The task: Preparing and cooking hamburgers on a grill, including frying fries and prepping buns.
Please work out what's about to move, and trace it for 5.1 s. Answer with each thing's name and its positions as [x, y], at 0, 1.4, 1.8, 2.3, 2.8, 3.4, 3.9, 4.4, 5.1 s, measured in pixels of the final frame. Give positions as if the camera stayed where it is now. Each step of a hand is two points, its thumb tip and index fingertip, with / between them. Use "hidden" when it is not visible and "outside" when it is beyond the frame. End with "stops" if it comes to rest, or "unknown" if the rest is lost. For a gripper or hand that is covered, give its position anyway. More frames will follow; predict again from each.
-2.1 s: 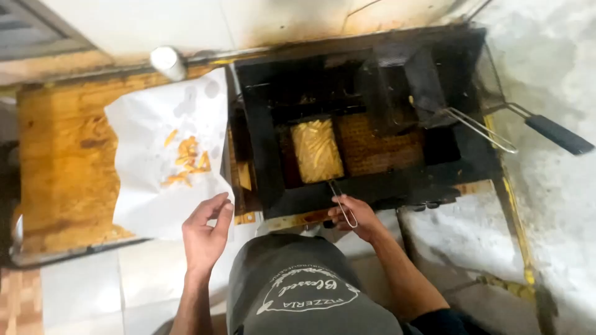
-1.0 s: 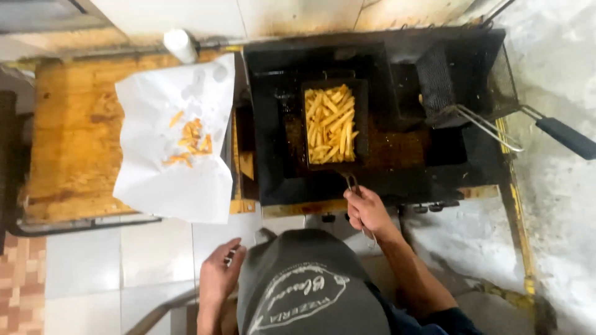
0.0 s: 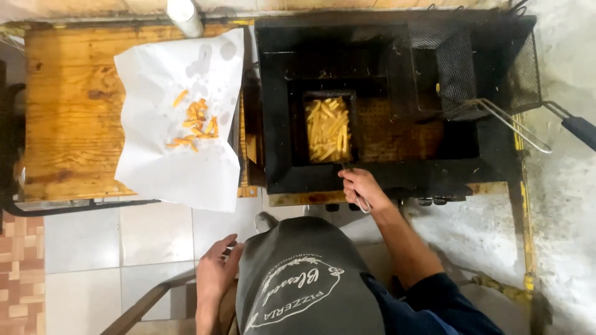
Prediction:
wire fryer basket of fries: [329, 128] [343, 132] [335, 108] [348, 105] [345, 107] [341, 112] [329, 118] [329, 122] [334, 115]
left hand: [240, 246]/[234, 237] [261, 246]/[254, 231] [252, 240]/[243, 227] [252, 232]/[246, 218] [254, 227]/[247, 213] [252, 231]/[245, 217] [252, 234]/[244, 218] [248, 244]/[239, 230] [256, 227]/[249, 213]
right hand: [344, 168]/[341, 173] [354, 170]/[351, 176] [355, 174]/[355, 180] [363, 181]/[359, 186] [357, 165]/[353, 170] [349, 160]/[347, 164] [343, 161]/[341, 165] [346, 160]/[342, 163] [339, 161]/[335, 164]

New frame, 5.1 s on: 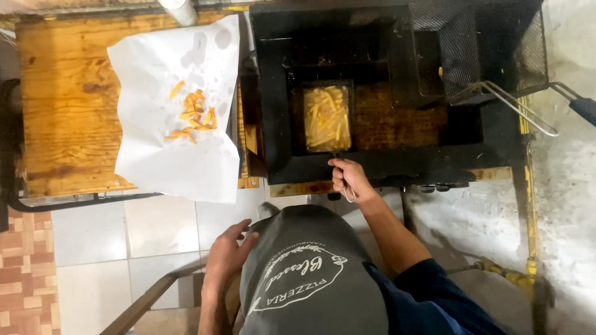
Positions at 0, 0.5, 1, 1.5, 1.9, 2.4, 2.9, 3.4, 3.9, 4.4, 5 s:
wire fryer basket of fries: [328, 117] [318, 109] [317, 115] [320, 117] [317, 111] [317, 107] [313, 106] [332, 113] [366, 113] stops
left hand: [256, 234]/[248, 220] [250, 233]/[243, 217] [247, 240]/[237, 226] [250, 236]/[242, 221] [249, 236]/[241, 220] [244, 246]/[233, 230] [248, 240]/[236, 226] [254, 231]/[246, 214] [242, 213]/[240, 206] [241, 212]/[238, 206] [242, 199]/[240, 195]
right hand: [335, 162]/[331, 165] [342, 159]/[336, 164] [341, 159]/[336, 163] [334, 164]/[329, 167] [333, 158]/[325, 163] [331, 155]/[325, 158] [333, 152]/[327, 155] [356, 166]/[341, 180] [362, 210]/[357, 198] [379, 207]/[380, 210] [371, 190]/[373, 200]

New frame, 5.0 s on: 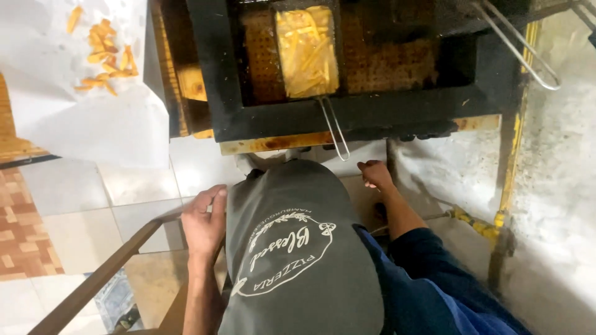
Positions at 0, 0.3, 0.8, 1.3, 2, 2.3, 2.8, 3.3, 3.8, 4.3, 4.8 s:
left hand: [222, 191]/[220, 187] [226, 191]/[225, 188] [234, 191]/[233, 188] [217, 227]/[216, 224] outside outside outside outside outside outside outside
right hand: [360, 165]/[363, 174] [358, 166]/[361, 176] [361, 176]/[366, 187] [336, 194]/[345, 200] [168, 287]/[178, 276] [100, 293]/[109, 280] [44, 288]/[62, 280] outside outside outside outside

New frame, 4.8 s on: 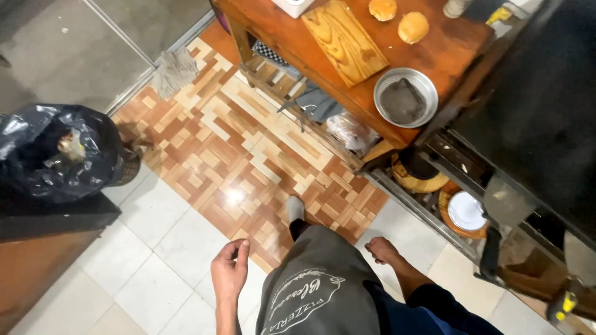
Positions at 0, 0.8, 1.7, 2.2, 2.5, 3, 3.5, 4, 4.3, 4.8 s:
wooden cutting board: [345, 41] [345, 41] [367, 83] [395, 95] stops
round metal pan with burger press: [405, 98] [405, 98] [405, 98] [405, 98] [405, 98] [405, 98] [494, 100] [533, 31] [552, 30] [552, 30]
left hand: [246, 242]/[243, 243] [258, 69]/[257, 70] [305, 36]/[301, 38] [329, 42]/[327, 43] [345, 64]/[344, 64] [355, 74]/[354, 70] [364, 80]/[367, 59] [364, 85]/[365, 60] [364, 86]/[368, 64] [358, 76]/[361, 56]
right hand: [366, 247]/[372, 254] [340, 76]/[345, 78] [358, 62]/[372, 47] [391, 47]/[392, 49] [391, 151]/[389, 151] [436, 149]/[427, 162] [461, 144]/[453, 140] [477, 106]/[458, 106] [466, 83]/[471, 82] [474, 93]/[474, 97]

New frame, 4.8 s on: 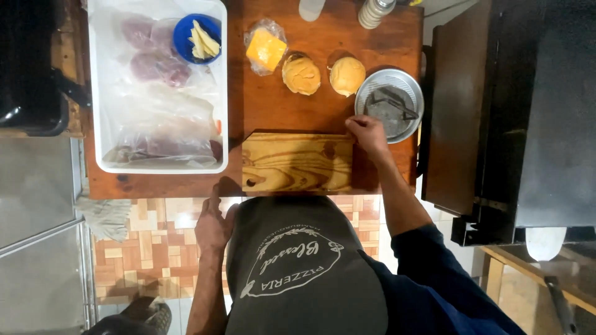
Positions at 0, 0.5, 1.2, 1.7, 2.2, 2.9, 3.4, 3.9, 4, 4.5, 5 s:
left hand: [236, 207]/[216, 184] [254, 196]/[243, 178] [200, 209]/[185, 191] outside outside outside outside outside outside outside outside
right hand: [346, 121]/[348, 121] [418, 166]/[405, 168] [369, 170]/[354, 168] [142, 276]/[117, 254] outside outside outside outside outside outside outside

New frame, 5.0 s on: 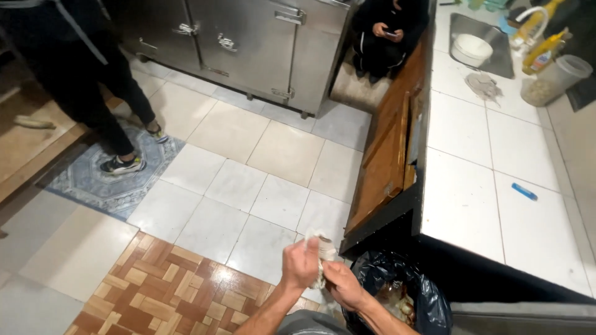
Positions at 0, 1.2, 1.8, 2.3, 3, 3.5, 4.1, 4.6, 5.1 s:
off-white cleaning rag: [320, 253] [386, 199] [492, 186] hidden hidden hidden hidden hidden hidden
left hand: [314, 239]/[319, 251] [390, 190]/[381, 190] [383, 202]/[393, 192] [331, 203]/[326, 195] [114, 282]/[107, 287] outside outside unknown
right hand: [329, 259]/[316, 262] [378, 206]/[362, 205] [498, 191]/[492, 187] [485, 165]/[491, 159] [129, 247]/[126, 293] outside outside outside unknown

